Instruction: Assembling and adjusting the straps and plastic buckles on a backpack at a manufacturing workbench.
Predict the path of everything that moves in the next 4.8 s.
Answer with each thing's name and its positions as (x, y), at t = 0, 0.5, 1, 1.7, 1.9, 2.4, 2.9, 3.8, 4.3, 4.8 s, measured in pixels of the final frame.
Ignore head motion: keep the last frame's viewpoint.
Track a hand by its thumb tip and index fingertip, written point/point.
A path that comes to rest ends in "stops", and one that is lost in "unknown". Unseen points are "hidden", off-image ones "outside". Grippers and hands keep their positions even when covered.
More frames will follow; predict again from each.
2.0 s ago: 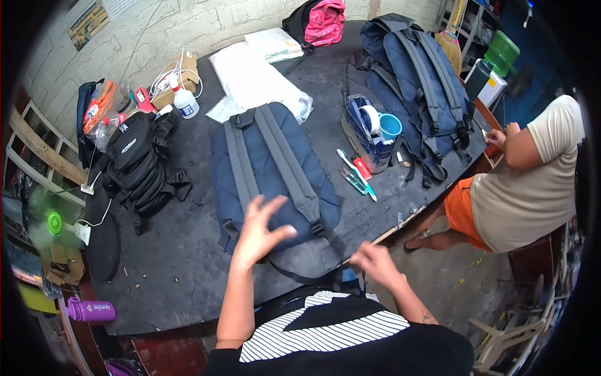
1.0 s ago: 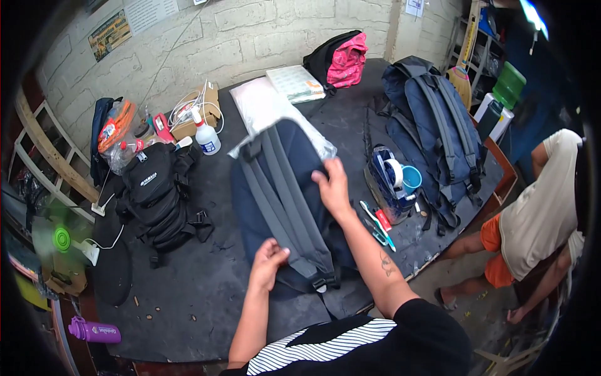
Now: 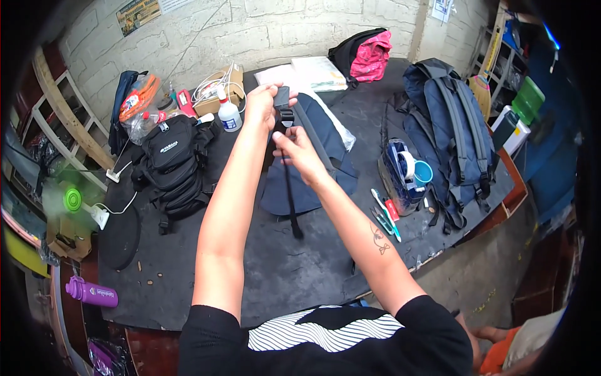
navy backpack with gray straps: (308, 160) (305, 148) (302, 156) (302, 154) (299, 154) (292, 158) stops
red lighter: (392, 210) (392, 210) (392, 210) (391, 214) (384, 203) (343, 185) (338, 185) (273, 224) (274, 212) (274, 203)
left hand: (274, 84)/(283, 82) (272, 125)/(279, 120) (289, 177)/(293, 175) (327, 155)/(334, 149) (336, 161)/(334, 155) (329, 161)/(330, 167) (325, 161)/(326, 169) (239, 185)/(258, 189) (245, 190)/(263, 193) (248, 190)/(263, 192)
right hand: (274, 140)/(281, 137) (288, 185)/(295, 179) (302, 247)/(306, 241) (389, 220)/(396, 211) (379, 204)/(385, 196) (338, 178)/(343, 178) (333, 180)/(340, 183) (271, 221)/(278, 214) (272, 208)/(278, 197) (272, 205)/(278, 196)

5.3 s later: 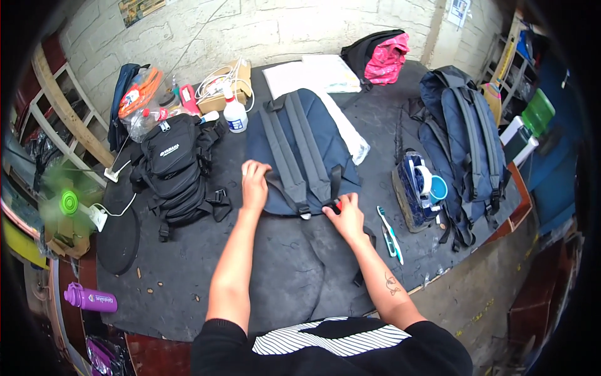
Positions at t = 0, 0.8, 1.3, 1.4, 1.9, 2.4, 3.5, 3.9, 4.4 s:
navy backpack with gray straps: (300, 155) (295, 169) stops
red lighter: (337, 204) (321, 229) (309, 207) (311, 202) (308, 202) (313, 201) (326, 200) stops
left hand: (261, 179)/(268, 170) (271, 205)/(261, 189) (292, 180)/(299, 177) (294, 183)/(300, 177) (290, 189)/(298, 181) (293, 189)/(294, 178) (309, 178)/(318, 174) (308, 179)/(315, 175) (307, 180)/(313, 176)
right hand: (323, 211)/(339, 199) (312, 230)/(323, 223) (300, 203)/(305, 199) (302, 198)/(306, 195) (302, 200)/(305, 192) (304, 197)/(307, 191) (317, 195)/(326, 193) (317, 194)/(322, 194) (316, 195)/(320, 195)

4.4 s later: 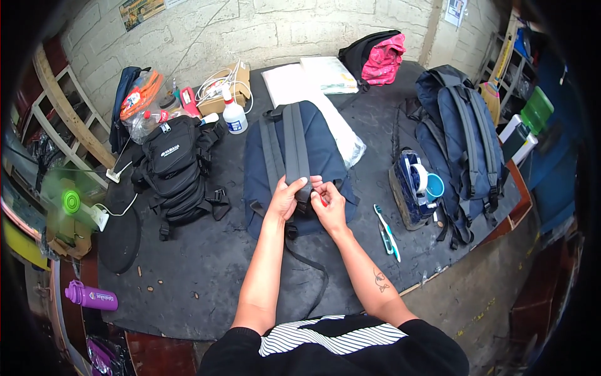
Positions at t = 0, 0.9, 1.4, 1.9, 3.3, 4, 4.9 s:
red lighter: (323, 199) (320, 182) (316, 188) (315, 188) (319, 188) (318, 194) (313, 204)
left hand: (305, 178)/(311, 174) (299, 181)/(307, 165) (298, 169)/(305, 159) (297, 168)/(304, 161) (303, 167)/(309, 161) (304, 175)/(310, 166) (288, 155)/(303, 161)
right hand: (314, 193)/(318, 193) (309, 180)/(315, 173) (305, 183)/(314, 179) (308, 186)/(311, 177) (310, 184)/(316, 178) (310, 191)/(314, 181) (306, 203)/(308, 193)

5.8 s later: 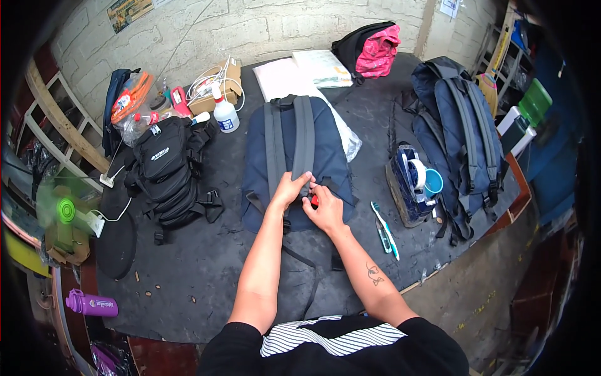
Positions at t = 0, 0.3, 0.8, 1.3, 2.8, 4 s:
navy backpack with gray straps: (296, 162) (295, 163) (296, 163) (297, 163) (282, 169) (287, 172)
red lighter: (315, 200) (317, 201) (317, 202) (318, 200) (304, 184) (335, 179)
left hand: (310, 173)/(311, 180) (310, 174)/(311, 181) (309, 172)/(311, 180) (308, 172)/(311, 178) (272, 162)/(286, 162) (311, 203)/(314, 207)
right hand: (306, 200)/(312, 187) (311, 199)/(314, 189) (310, 201)/(314, 189) (308, 198)/(316, 191) (290, 179)/(299, 178) (321, 175)/(325, 176)

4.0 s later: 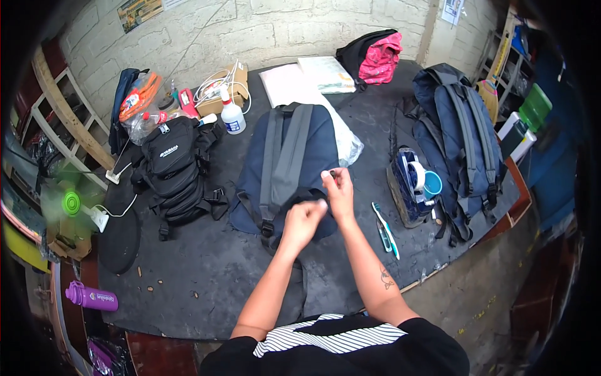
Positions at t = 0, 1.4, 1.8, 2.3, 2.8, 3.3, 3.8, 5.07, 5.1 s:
red lighter: (335, 179) (361, 188) (356, 185) (346, 196) (339, 199) (339, 201) (338, 200) (349, 187) (349, 188)
left hand: (313, 200)/(315, 204) (339, 177)/(346, 170) (330, 160)/(328, 157) (327, 156)/(304, 152) (326, 158)/(307, 151) (328, 158)/(308, 151) (328, 160)/(308, 153) (331, 160)/(316, 155) (333, 162)/(318, 158)
right hand: (322, 174)/(326, 175) (343, 185)/(364, 177) (341, 193)/(342, 178) (334, 191)/(346, 187) (334, 195)/(345, 192) (334, 198)/(345, 194) (333, 197)/(344, 194) (334, 184)/(349, 185) (335, 183)/(349, 186)

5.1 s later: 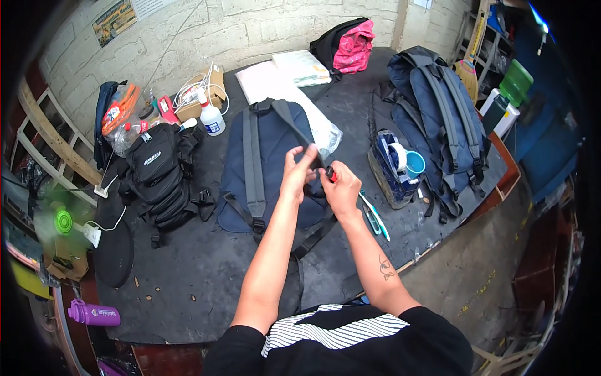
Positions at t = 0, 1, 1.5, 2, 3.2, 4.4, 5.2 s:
navy backpack with gray straps: (270, 165) (283, 166) (272, 167) (282, 165) stops
red lighter: (332, 175) (327, 171) (327, 183) (327, 196) (282, 175) (294, 191) (291, 193)
left hand: (314, 151)/(300, 149) (276, 156)/(262, 122) (267, 191)/(248, 179) (278, 207)/(263, 201) (244, 146)/(261, 143) (264, 160)/(256, 163) (260, 169)/(262, 169)
right hand: (319, 171)/(333, 173) (321, 178)/(325, 167) (320, 175)/(312, 173) (312, 200)/(319, 191) (264, 179)/(278, 165) (284, 190)/(295, 185) (285, 192)/(294, 186)

